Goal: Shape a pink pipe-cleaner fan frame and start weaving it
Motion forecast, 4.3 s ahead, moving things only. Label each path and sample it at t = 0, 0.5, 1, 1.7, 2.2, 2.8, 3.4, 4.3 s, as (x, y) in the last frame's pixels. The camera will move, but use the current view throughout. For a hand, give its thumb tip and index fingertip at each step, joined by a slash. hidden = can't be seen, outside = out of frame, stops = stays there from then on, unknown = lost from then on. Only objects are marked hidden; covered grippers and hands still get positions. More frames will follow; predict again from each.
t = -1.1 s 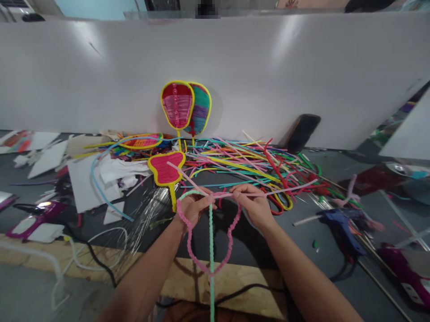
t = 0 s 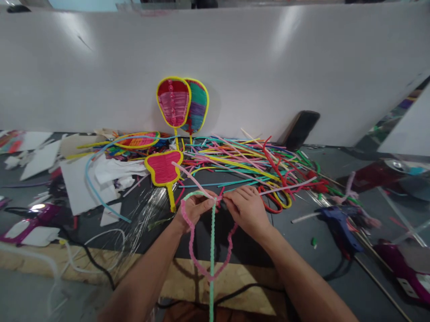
light pink pipe cleaner: (215, 199) (215, 196) (214, 201) (210, 210) (210, 206) (210, 202) (206, 201) (210, 205)
left hand: (216, 201)/(216, 196) (218, 204)/(217, 202) (219, 203)/(217, 205) (205, 203)/(212, 202) (216, 202)/(215, 204) (209, 207)/(211, 207) (202, 205)/(208, 206) (206, 208)/(208, 208)
right hand: (226, 198)/(222, 199) (225, 201)/(220, 191) (223, 204)/(219, 200) (220, 204)/(220, 205) (226, 196)/(219, 194) (230, 194)/(227, 195) (206, 219)/(199, 216) (213, 208)/(212, 210)

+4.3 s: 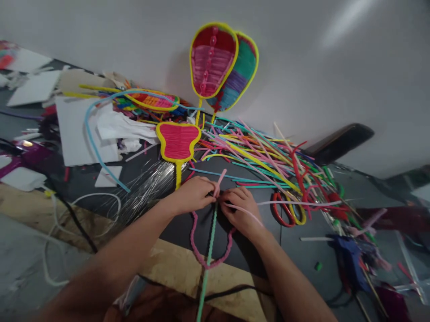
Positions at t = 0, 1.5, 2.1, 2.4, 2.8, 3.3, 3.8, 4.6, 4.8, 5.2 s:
light pink pipe cleaner: (219, 197) (223, 188) (224, 186) (225, 185) (226, 187) (230, 193) (221, 189) stops
left hand: (214, 199)/(216, 200) (214, 191)/(217, 194) (215, 190)/(217, 191) (217, 190)/(217, 191) (217, 191)/(219, 194) (225, 192)/(224, 191) (214, 184)/(213, 187) (218, 193)/(218, 193) stops
right hand: (222, 201)/(220, 202) (225, 193)/(221, 193) (224, 192)/(220, 193) (222, 192)/(221, 194) (224, 192)/(220, 185) (225, 191)/(222, 196) (225, 195)/(224, 200) (224, 195)/(219, 195) (223, 195)/(220, 195) (228, 194)/(223, 194)

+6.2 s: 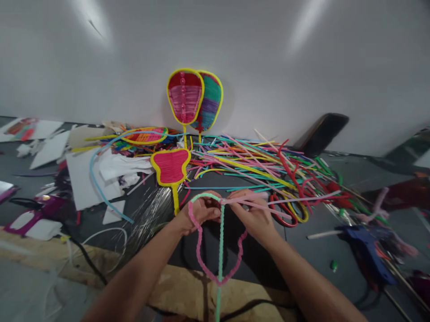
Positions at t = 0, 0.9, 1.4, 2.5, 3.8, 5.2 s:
light pink pipe cleaner: (227, 200) (223, 201) (226, 198) (223, 213) (227, 213) (226, 206)
left hand: (221, 212)/(221, 201) (220, 209)/(220, 202) (219, 204)/(216, 203) (224, 209)/(221, 210) stops
right hand: (230, 201)/(229, 203) (227, 203)/(227, 204) (255, 184)/(256, 172) (224, 214)/(216, 209) (223, 210)/(221, 207) (230, 205)/(222, 207)

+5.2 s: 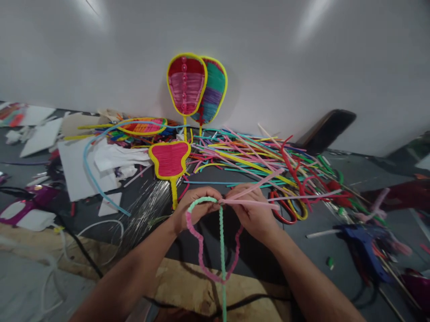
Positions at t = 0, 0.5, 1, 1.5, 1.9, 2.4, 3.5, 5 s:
pink pipe-cleaner fan frame with green stem: (222, 243) (224, 245) (224, 244) (222, 245) (223, 246) (227, 247) (227, 244) (231, 240)
right hand: (230, 200)/(222, 202) (228, 202)/(222, 200) (229, 203)/(222, 200) (230, 202)/(225, 201) (229, 201)/(223, 204) (230, 201)/(227, 203) (231, 203)/(230, 206) (232, 199)/(228, 200)

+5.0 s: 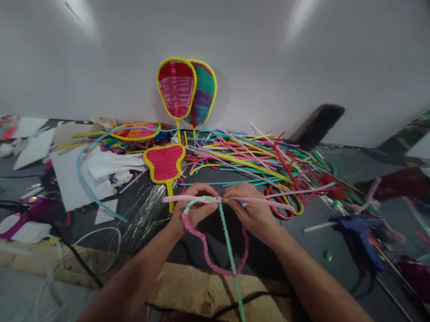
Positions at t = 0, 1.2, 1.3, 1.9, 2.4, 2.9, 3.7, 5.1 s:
pink pipe-cleaner fan frame with green stem: (226, 240) (219, 241) (217, 236) (226, 236) (227, 242) (220, 243) (224, 244) (220, 244)
left hand: (218, 205)/(214, 195) (216, 202)/(209, 198) (212, 196)/(205, 193) (214, 201)/(211, 197) (220, 206)/(216, 202) (215, 203)/(215, 200) (218, 213)/(213, 212) (213, 199)/(214, 199)
right hand: (226, 199)/(222, 200) (222, 211)/(219, 213) (224, 206)/(222, 203) (223, 199)/(221, 196) (222, 201)/(219, 201) (222, 204)/(217, 203) (226, 202)/(222, 205) (226, 201)/(220, 203)

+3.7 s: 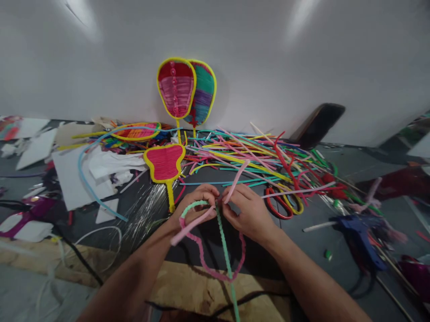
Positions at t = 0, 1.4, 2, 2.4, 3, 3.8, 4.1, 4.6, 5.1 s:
left hand: (218, 212)/(212, 211) (213, 199)/(213, 198) (215, 203)/(215, 203) (218, 205)/(216, 206) (217, 205)/(216, 199) (219, 206)/(219, 204) (221, 206)/(220, 206) (217, 196)/(217, 198) (213, 193)/(211, 194)
right hand: (226, 201)/(222, 204) (225, 200)/(220, 203) (224, 200)/(219, 202) (224, 199)/(220, 202) (221, 201)/(218, 201) (222, 201)/(218, 192) (224, 202)/(225, 203) (228, 199)/(228, 200) (225, 201)/(223, 199)

